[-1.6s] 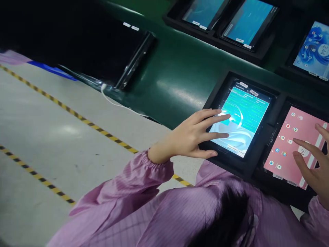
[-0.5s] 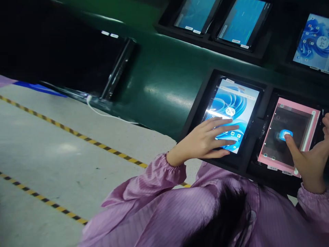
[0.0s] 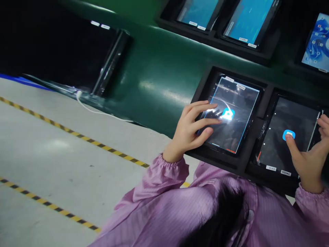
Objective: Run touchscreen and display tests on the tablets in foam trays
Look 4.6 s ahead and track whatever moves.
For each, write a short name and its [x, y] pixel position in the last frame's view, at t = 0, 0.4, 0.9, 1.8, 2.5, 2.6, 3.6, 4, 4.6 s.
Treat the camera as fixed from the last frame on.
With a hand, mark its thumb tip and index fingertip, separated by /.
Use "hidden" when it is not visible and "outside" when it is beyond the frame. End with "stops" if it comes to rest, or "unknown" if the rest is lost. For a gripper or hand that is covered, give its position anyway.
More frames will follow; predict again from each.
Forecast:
left hand: [211, 127]/[220, 122] [209, 124]/[218, 120] [207, 123]/[216, 120] [210, 121]/[218, 120] [226, 138]/[232, 130] [228, 129]/[234, 116] [201, 120]/[206, 116] [235, 136]/[241, 123] [243, 131]/[245, 120]
right hand: [284, 136]/[318, 117] [288, 135]/[317, 118] [297, 134]/[305, 122] [320, 135]/[303, 123] [306, 137]/[287, 124] [304, 137]/[284, 126] [283, 138]/[269, 130] [287, 137]/[282, 138] [278, 140]/[271, 130]

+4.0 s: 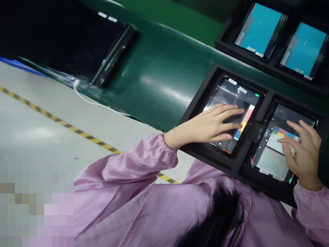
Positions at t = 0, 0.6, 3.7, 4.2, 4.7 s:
black foam tray with two tablets: [254, 130] [254, 130] [234, 25] [268, 14] [268, 14]
black foam tray with two tablets: [282, 41] [282, 41] hidden hidden [271, 123]
left hand: [233, 139]/[240, 126] [241, 134]/[244, 123] [243, 82]/[237, 57] [209, 44]/[211, 32] [217, 105]/[215, 80]
right hand: [283, 143]/[278, 143] [274, 146]/[268, 135] unknown

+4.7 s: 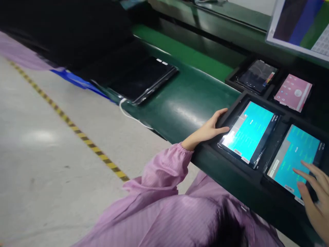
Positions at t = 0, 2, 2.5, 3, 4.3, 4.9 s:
black foam tray with two tablets: [272, 148] [260, 157] [256, 154] [264, 153] [261, 151] [261, 149]
left hand: [227, 128]/[227, 109] [212, 157]/[215, 121] [210, 155]/[215, 121] [212, 151]/[216, 119] [215, 150]/[216, 119] [220, 153]/[216, 118]

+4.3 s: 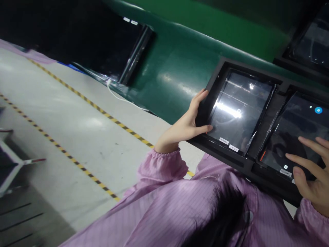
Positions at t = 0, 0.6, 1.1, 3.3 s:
black foam tray with two tablets: [266, 127] [267, 124] [266, 125] [232, 102]
left hand: [213, 127]/[209, 91] [218, 130]/[208, 90] [219, 131]/[208, 90] [205, 133]/[177, 98]
right hand: [295, 164]/[288, 158] [309, 149]/[305, 142] [302, 149]/[295, 145] [275, 153]/[289, 126]

